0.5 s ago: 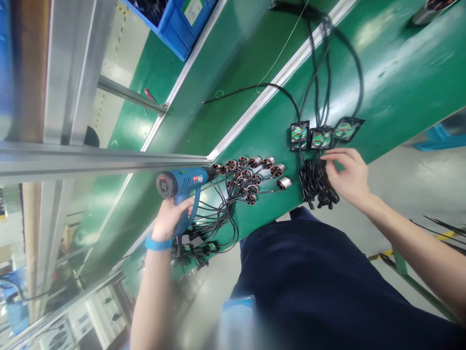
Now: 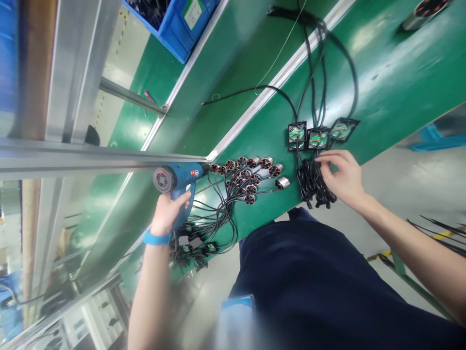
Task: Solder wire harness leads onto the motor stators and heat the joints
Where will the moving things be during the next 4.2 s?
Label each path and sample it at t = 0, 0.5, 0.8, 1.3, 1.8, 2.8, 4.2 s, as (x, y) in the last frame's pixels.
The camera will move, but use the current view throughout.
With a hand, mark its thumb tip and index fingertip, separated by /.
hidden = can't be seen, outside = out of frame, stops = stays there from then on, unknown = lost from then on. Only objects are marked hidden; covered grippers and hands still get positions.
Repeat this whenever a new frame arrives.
blue heat gun: (179, 179) (188, 183) (189, 181) (197, 176) (202, 171) (214, 171) (227, 175)
left hand: (192, 194)/(187, 198) (201, 198)/(197, 200) (202, 197)/(198, 201) (209, 194)/(204, 193) (213, 191)/(208, 188) (224, 193)/(216, 193) (236, 198)/(227, 200)
right hand: (324, 161)/(316, 161) (318, 163)/(311, 163) (324, 165)/(316, 164) (324, 165)/(315, 165) (330, 167)/(321, 168) (340, 170)/(330, 170) (344, 174)/(334, 174)

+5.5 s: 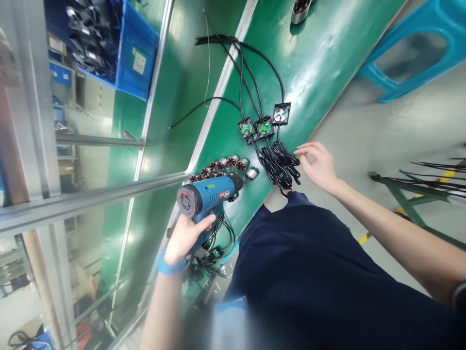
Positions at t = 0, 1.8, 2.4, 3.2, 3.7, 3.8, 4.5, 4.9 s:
blue heat gun: (208, 195) (160, 219) (213, 167) (199, 191) (200, 185) (200, 183) (202, 180) (205, 184)
silver motor stator with lead: hidden hidden hidden (205, 174) (209, 168) (204, 167) (200, 169) (195, 170)
left hand: (216, 215)/(212, 211) (183, 230)/(177, 225) (227, 211)/(211, 195) (208, 184)/(211, 184) (209, 169)/(211, 171) (204, 169)/(207, 171) (207, 169)/(210, 173) (201, 175)/(200, 176)
right hand: (301, 153)/(293, 155) (250, 177)/(244, 178) unknown

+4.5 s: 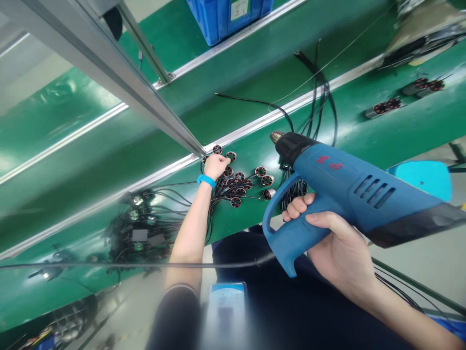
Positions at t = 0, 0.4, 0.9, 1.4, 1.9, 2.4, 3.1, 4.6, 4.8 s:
blue heat gun: (342, 187) (294, 185) (271, 181) (264, 180) (287, 180) (288, 181) (280, 180) (271, 176) (264, 176)
left hand: (230, 160)/(228, 166) (219, 161)/(217, 161) (192, 179)/(191, 181) (195, 189)/(195, 192) (229, 185)/(231, 186) (233, 175)/(233, 180) (211, 187)/(213, 189) (220, 188)/(219, 192) (221, 188)/(220, 191)
right hand: (305, 212)/(311, 204) (276, 205)/(279, 200) (261, 199)/(262, 195) (256, 196)/(258, 192) (270, 195)/(274, 190) (272, 196)/(275, 193) (268, 196)/(271, 193) (261, 197)/(262, 194) (256, 197)/(257, 194)

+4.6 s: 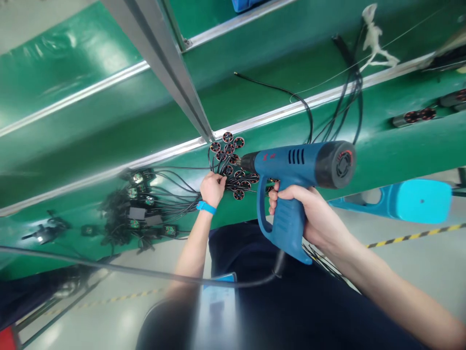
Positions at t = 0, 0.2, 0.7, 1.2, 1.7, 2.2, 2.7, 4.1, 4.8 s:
blue heat gun: (293, 172) (284, 171) (341, 182) (283, 180) (273, 172) (276, 173) (329, 183) (351, 188) (352, 195)
silver motor stator with lead: hidden hidden (266, 167) (266, 167) (266, 167) (266, 167) (266, 167) (248, 153) (243, 151)
left hand: (225, 177)/(223, 181) (225, 178)/(224, 181) (225, 178)/(224, 177) (216, 170)/(216, 168) (216, 169)/(217, 167) (216, 169)/(216, 167) (239, 173)/(237, 170) (234, 152)/(233, 155) (250, 181)/(248, 183)
right hand: (277, 193)/(277, 190) (271, 192)/(271, 189) (305, 199)/(310, 197) (269, 199)/(271, 198) (262, 191)/(264, 190) (263, 191)/(266, 190) (294, 191)/(302, 191) (312, 198)/(313, 197) (319, 205)/(319, 203)

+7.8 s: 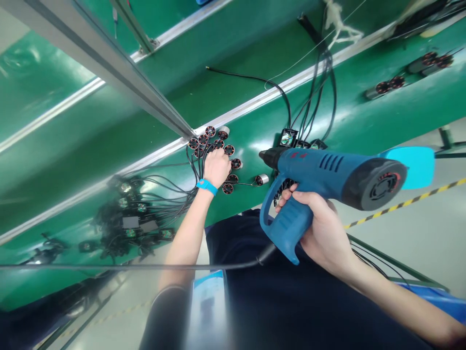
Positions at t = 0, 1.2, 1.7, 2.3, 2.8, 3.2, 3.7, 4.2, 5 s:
blue heat gun: (320, 177) (279, 177) (296, 179) (318, 190) (300, 185) (295, 181) (294, 181) (293, 179) (309, 185)
silver motor stator with lead: (261, 180) (261, 180) (261, 180) (261, 178) (242, 157) (242, 159) (242, 159) (241, 159) (238, 153)
left hand: (229, 161)/(227, 164) (218, 159)/(217, 160) (220, 161)/(220, 161) (246, 177)/(243, 180) (235, 161)/(234, 163) (232, 165)/(232, 170) (230, 164)/(230, 170) (231, 164)/(230, 170) (229, 169)/(228, 168)
right hand: (290, 191)/(292, 190) (267, 195)/(267, 194) (275, 194)/(277, 193) (290, 201)/(293, 201) (282, 201)/(283, 202) (278, 195)/(279, 196) (276, 194)/(276, 195) (276, 193)/(276, 192) (287, 199)/(287, 200)

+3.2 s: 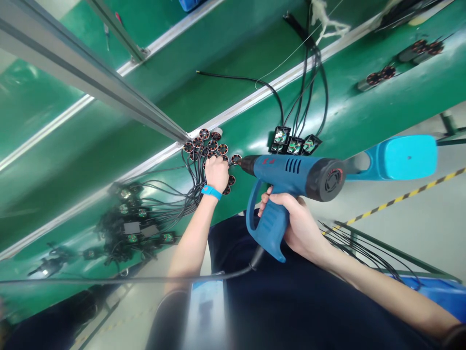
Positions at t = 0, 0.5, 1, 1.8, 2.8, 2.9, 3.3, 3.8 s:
blue heat gun: (284, 179) (283, 179) (282, 177) (298, 182) (286, 192) (286, 192) (290, 194) (298, 198)
left hand: (228, 166)/(228, 171) (226, 165)/(226, 171) (227, 164)/(226, 171) (224, 170)/(224, 169) (221, 182)/(219, 188) (221, 181)/(219, 188) (222, 179)/(220, 182) (219, 170)/(219, 169)
right hand: (268, 194)/(270, 194) (266, 193)/(267, 193) (267, 192)/(268, 191) (278, 198)/(279, 198) (273, 211)/(271, 210) (273, 210)/(271, 210) (277, 210)/(276, 210) (281, 214)/(280, 212)

